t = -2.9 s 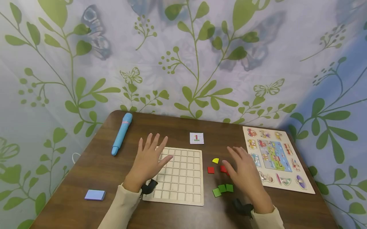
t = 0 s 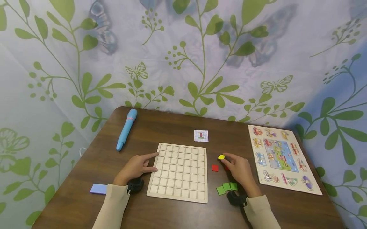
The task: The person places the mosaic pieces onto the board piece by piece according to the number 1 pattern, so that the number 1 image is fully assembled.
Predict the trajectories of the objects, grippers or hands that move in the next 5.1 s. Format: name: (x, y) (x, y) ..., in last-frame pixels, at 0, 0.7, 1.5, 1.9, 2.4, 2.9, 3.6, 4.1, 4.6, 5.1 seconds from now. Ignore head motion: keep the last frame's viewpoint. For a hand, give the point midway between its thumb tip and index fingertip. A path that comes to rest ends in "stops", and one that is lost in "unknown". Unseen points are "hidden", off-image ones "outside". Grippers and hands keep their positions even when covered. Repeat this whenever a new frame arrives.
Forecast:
yellow quarter-circle mosaic piece: (221, 157) (214, 152) (194, 148) (183, 149) (177, 152) (175, 154) stops
right hand: (225, 158) (218, 153) (197, 149) (187, 150) (180, 152) (177, 153) (177, 154) (179, 153) (193, 146) (211, 153)

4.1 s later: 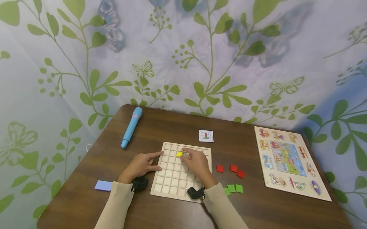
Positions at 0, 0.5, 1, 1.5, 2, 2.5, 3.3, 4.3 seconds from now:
right hand: (184, 153) (198, 146) (216, 154) (222, 166) (225, 170) stops

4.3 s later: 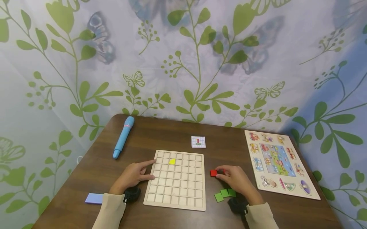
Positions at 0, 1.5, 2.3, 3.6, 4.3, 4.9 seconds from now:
red square mosaic piece: (213, 172) (192, 161) (183, 159) (179, 163) stops
right hand: (218, 174) (196, 163) (187, 160) (183, 164) (191, 160) (225, 164)

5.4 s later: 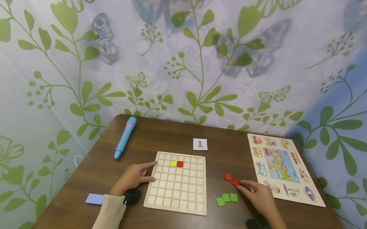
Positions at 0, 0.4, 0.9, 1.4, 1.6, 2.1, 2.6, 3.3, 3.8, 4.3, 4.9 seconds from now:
red square mosaic piece: (236, 183) (236, 183) (235, 182) (236, 182) (236, 181) (229, 174) (215, 170) (196, 170) (182, 170) (180, 170) (179, 171)
right hand: (241, 185) (240, 185) (240, 185) (241, 185) (241, 184) (234, 177) (219, 173) (200, 173) (186, 173) (183, 172) (183, 172)

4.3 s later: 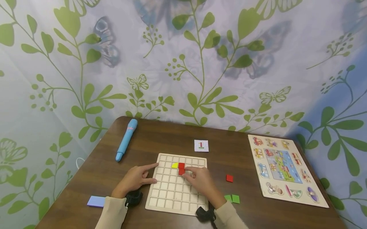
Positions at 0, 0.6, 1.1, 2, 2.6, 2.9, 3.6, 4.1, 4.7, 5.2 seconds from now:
red square mosaic piece: (229, 178) (229, 178) (229, 178) (229, 178) (229, 178) (229, 177) (229, 177) (229, 176) (229, 174) (220, 173)
right hand: (185, 173) (184, 173) (185, 173) (216, 167) (234, 177) (233, 178) (233, 179) (233, 179) (233, 176) (223, 175)

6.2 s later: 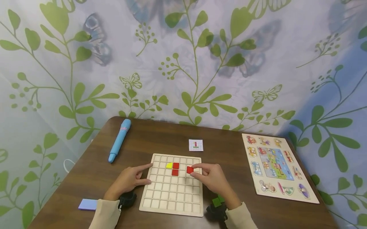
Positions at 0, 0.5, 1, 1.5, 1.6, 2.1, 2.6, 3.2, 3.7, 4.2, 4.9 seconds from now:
red square mosaic piece: (190, 170) (181, 173) (176, 178) stops
right hand: (193, 173) (184, 176) (178, 181) (178, 180) (178, 180) (177, 180) (179, 179) (178, 181) (184, 178) (206, 168) (230, 186)

